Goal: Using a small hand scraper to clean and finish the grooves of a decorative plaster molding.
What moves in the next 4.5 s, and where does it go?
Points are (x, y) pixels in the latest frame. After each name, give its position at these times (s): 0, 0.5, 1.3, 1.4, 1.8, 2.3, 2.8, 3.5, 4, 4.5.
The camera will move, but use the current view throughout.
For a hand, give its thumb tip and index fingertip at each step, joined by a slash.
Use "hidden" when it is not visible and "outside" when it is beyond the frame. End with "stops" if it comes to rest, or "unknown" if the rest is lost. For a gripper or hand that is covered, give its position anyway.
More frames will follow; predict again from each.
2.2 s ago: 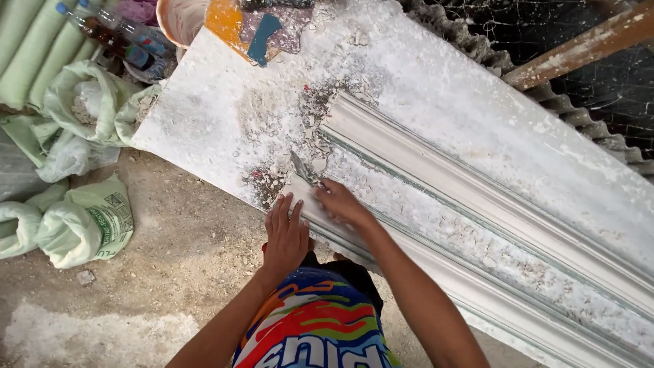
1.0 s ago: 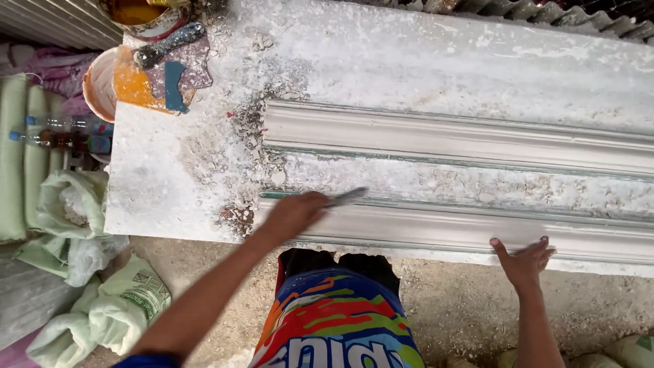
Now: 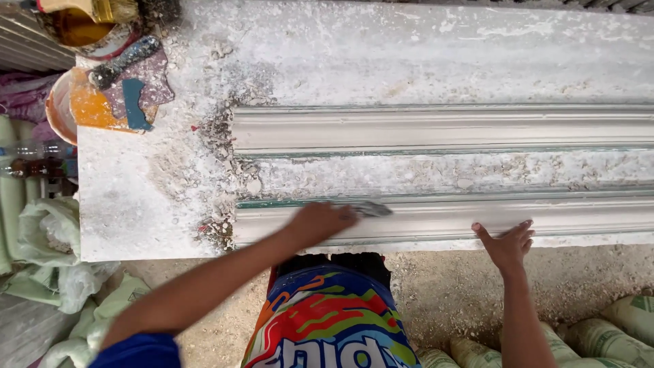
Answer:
small metal hand scraper: (364, 211) (360, 199) (391, 195) (447, 190) (413, 202) (459, 206) (502, 190) (525, 185) (518, 194) outside
left hand: (331, 230)/(355, 219) (341, 216)/(348, 206) (372, 209)/(383, 196) (426, 206)/(435, 197) (384, 211)/(402, 208) (427, 214)/(449, 214) (483, 197)/(490, 187) (509, 199)/(510, 194) (505, 201)/(503, 194) (650, 192)/(646, 191)
right hand: (476, 227)/(533, 224) (475, 226)/(534, 224) (475, 222)/(531, 222) (473, 225)/(529, 224) (474, 225)/(529, 224) (469, 224)/(529, 221) (550, 236)/(587, 226) (572, 222)/(619, 222) (573, 222)/(617, 223) (582, 231)/(608, 221)

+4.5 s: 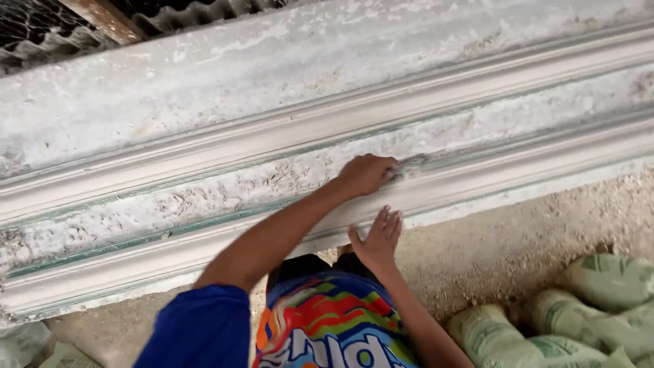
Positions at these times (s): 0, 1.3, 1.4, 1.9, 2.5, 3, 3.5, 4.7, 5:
small metal hand scraper: (404, 167) (335, 192) (294, 202) (405, 179) (315, 202) (479, 153) (421, 176) (561, 132) (484, 149)
left hand: (384, 174)/(388, 173) (298, 197)/(318, 197) (250, 212)/(277, 208) (375, 193)/(387, 191) (263, 215)/(300, 209) (449, 157)/(458, 160) (381, 189)/(411, 181) (543, 145)/(545, 140) (475, 161)/(469, 152)
right hand: (345, 226)/(385, 207) (437, 191)/(490, 181) (437, 191)/(490, 181) (439, 189)/(492, 181) (439, 194)/(494, 183) (440, 199)/(488, 182) (573, 160)/(624, 148) stops

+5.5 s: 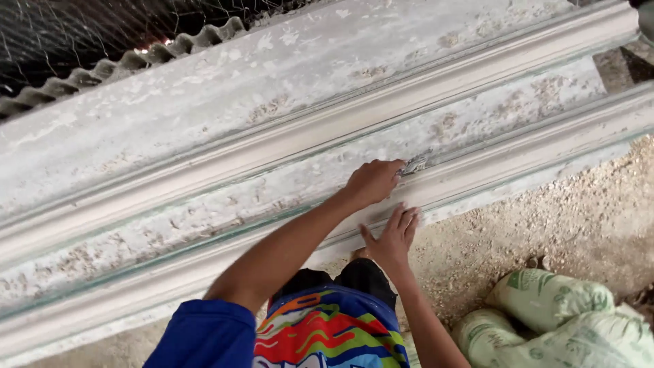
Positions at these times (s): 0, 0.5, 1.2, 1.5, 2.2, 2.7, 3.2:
small metal hand scraper: (410, 168) (276, 218) (363, 196) (293, 219) (333, 202) (408, 169) (328, 207)
left hand: (392, 180)/(400, 169) (252, 231)/(262, 215) (336, 219)/(348, 203) (253, 234)/(283, 223) (292, 215)/(318, 209) (378, 182)/(388, 171) (317, 221)/(313, 209)
right hand: (359, 226)/(403, 205) (452, 190)/(504, 169) (450, 188)/(507, 168) (450, 188)/(506, 168) (452, 189)/(505, 168) (460, 195)/(504, 169) (522, 165)/(577, 134)

